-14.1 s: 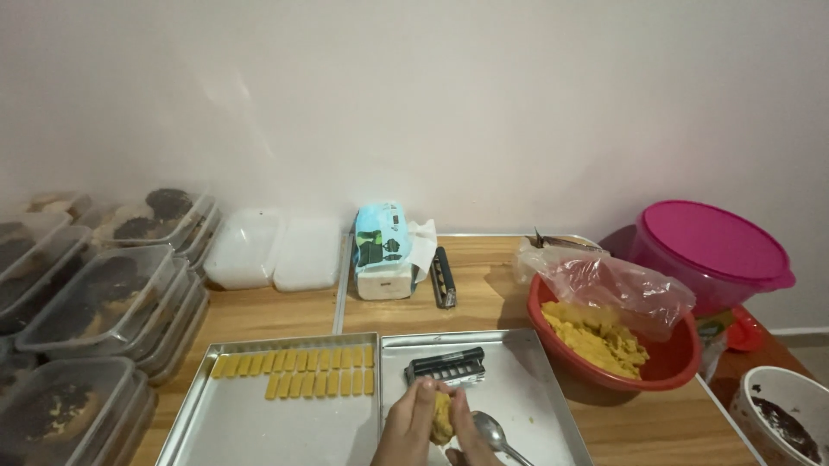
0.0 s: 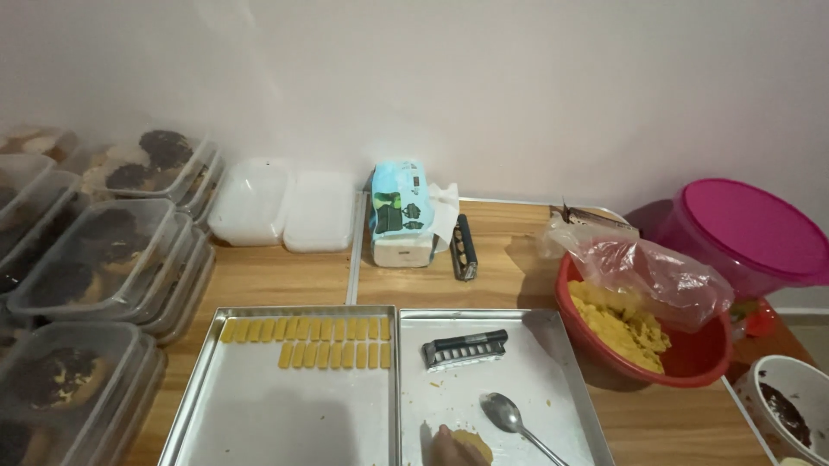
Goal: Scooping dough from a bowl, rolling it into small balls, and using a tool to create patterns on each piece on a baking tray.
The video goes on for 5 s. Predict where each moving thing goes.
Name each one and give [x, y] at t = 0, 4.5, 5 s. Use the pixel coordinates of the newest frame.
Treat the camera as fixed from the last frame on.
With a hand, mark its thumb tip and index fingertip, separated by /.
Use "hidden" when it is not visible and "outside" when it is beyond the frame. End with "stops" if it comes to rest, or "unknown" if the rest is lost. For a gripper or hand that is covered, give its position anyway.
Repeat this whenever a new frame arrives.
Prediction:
metal spoon: [522, 430] [511, 465] outside
right hand: [437, 418]/[440, 423] outside [488, 461]/outside

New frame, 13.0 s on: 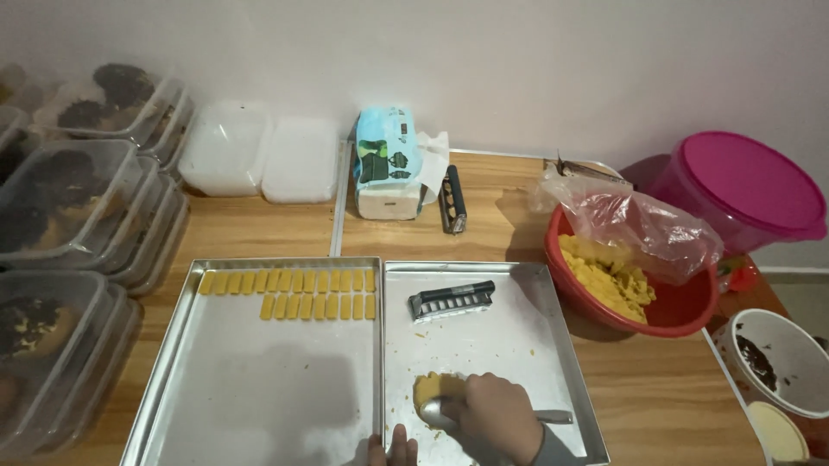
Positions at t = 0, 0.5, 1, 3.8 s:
metal spoon: [484, 414] [487, 406] [488, 414] [490, 398]
right hand: [432, 414]/[452, 415] [449, 394]/[478, 415] [451, 394]/[482, 422] [447, 393]/[461, 400]

